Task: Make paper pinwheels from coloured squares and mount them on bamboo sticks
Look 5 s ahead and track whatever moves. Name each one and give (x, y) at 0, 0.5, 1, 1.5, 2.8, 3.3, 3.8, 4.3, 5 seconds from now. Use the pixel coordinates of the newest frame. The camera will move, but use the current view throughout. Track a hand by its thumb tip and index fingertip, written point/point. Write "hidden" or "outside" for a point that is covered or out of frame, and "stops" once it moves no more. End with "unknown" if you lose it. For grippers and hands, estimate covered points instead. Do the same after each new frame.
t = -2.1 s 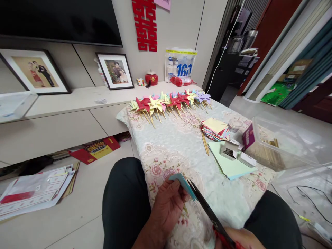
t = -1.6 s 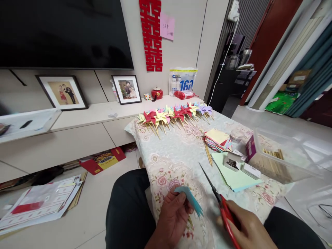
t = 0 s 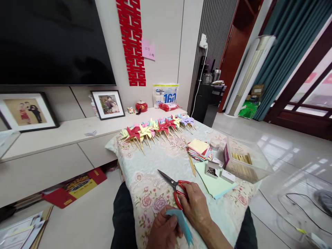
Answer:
red-handled scissors: (176, 185) (209, 184) (211, 181) (208, 176) stops
light blue paper square: (182, 221) (179, 210) (175, 165) (173, 160) (176, 164) (175, 162) (176, 162) (179, 163) (180, 168)
left hand: (177, 215)/(177, 217) (175, 203)/(174, 204) (176, 164)/(169, 166) (175, 159)/(173, 162) (178, 162)/(176, 160) (175, 162)/(173, 161) (175, 163)/(173, 159) (169, 158)/(174, 160) (175, 161)/(176, 162)
right hand: (183, 193)/(180, 187) (216, 190)/(213, 185) (213, 183)/(211, 180) (177, 160)/(178, 157) (179, 157)/(175, 158) (174, 170)/(175, 157) (177, 165)/(177, 157) stops

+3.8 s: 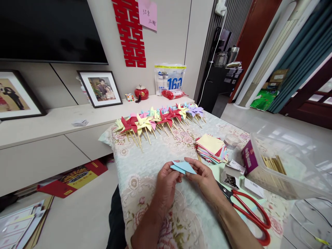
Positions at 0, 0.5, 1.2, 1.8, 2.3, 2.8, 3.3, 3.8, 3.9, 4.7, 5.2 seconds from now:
light blue paper square: (184, 167) (187, 170) (188, 177) (187, 176) (186, 173) (187, 173) (187, 173) (183, 170) (185, 169) (194, 176) (189, 177)
left hand: (182, 170)/(179, 163) (174, 163)/(180, 165) (182, 169)/(184, 168) (185, 168)/(181, 167) (183, 168)/(180, 165) (183, 169)/(181, 166) (182, 168)/(180, 167) (173, 163)/(181, 162) (179, 167)/(183, 163) (189, 175)/(186, 171) (185, 170)/(182, 174)
right hand: (185, 173)/(184, 160) (189, 170)/(185, 161) (188, 173)/(184, 161) (194, 162)/(189, 156) (196, 164)/(189, 158) (196, 166)/(189, 159) (193, 168)/(191, 157) (193, 168)/(194, 157) (192, 168)/(194, 158) (200, 163)/(200, 153) (198, 162)/(193, 155)

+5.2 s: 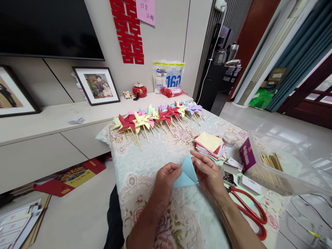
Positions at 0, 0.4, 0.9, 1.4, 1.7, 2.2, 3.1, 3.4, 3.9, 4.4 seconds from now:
light blue paper square: (187, 175) (183, 173) (187, 175) (190, 171) (183, 168) (185, 172) (177, 163) (181, 162) (187, 170) (185, 175)
left hand: (183, 168)/(181, 171) (180, 166)/(178, 171) (181, 166)/(183, 166) (192, 176)/(189, 170) (184, 167)/(186, 166) (187, 171)/(188, 169) (178, 163)/(179, 161) (182, 166)/(182, 166) (182, 168)/(187, 164) (187, 172)/(187, 168)
right hand: (196, 160)/(192, 153) (190, 167)/(186, 155) (185, 173)/(185, 156) (189, 169)/(187, 155) (188, 168)/(185, 157) (188, 168)/(188, 153) (183, 176)/(181, 157) (190, 164)/(192, 152) (195, 162)/(198, 147) (192, 163)/(194, 148)

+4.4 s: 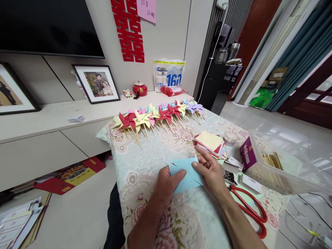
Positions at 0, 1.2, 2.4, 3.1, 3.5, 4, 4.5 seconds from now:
light blue paper square: (186, 174) (174, 159) (185, 155) (177, 160) stops
left hand: (188, 170)/(187, 167) (175, 160)/(173, 156) (189, 167)/(190, 156) (178, 161)/(178, 160) (179, 162)/(179, 158) (182, 166)/(180, 158) (181, 164)/(179, 159)
right hand: (193, 162)/(195, 147) (195, 160)/(196, 152) (186, 169)/(184, 167) (185, 168)/(182, 167) stops

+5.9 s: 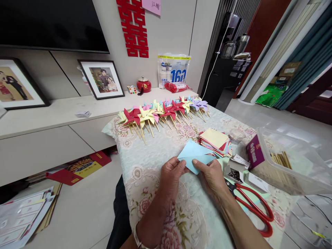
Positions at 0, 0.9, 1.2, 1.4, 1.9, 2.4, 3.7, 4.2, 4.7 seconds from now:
left hand: (189, 160)/(188, 160) (187, 161)/(182, 162) (186, 161)/(180, 163) (186, 161)/(179, 162) (185, 161)/(178, 163) (185, 160)/(178, 162) (185, 160)/(179, 162) (182, 157)/(181, 158) (184, 160)/(180, 163)
right hand: (193, 160)/(195, 157) (193, 161)/(198, 159) (193, 160)/(196, 156) (193, 160)/(196, 156) (195, 159)/(197, 150) (195, 159)/(197, 150) (195, 160)/(197, 154) (196, 159)/(199, 155) (195, 160)/(196, 153)

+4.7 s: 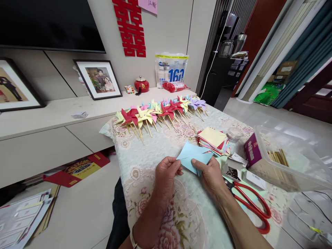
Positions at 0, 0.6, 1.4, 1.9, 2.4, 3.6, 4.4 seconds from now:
light blue paper square: (193, 157) (192, 161) (185, 164) (177, 157) (175, 156) (182, 156) (182, 158)
left hand: (182, 160)/(178, 162) (171, 151)/(185, 161) (188, 165)/(186, 161) (179, 157)/(175, 154) (178, 157)/(174, 156) (182, 161)/(180, 167) (183, 164)/(180, 169)
right hand: (193, 159)/(194, 152) (191, 165)/(192, 155) (192, 171)/(187, 151) (197, 158)/(198, 149) (183, 170)/(178, 171) (187, 166)/(188, 173) (186, 166)/(189, 174)

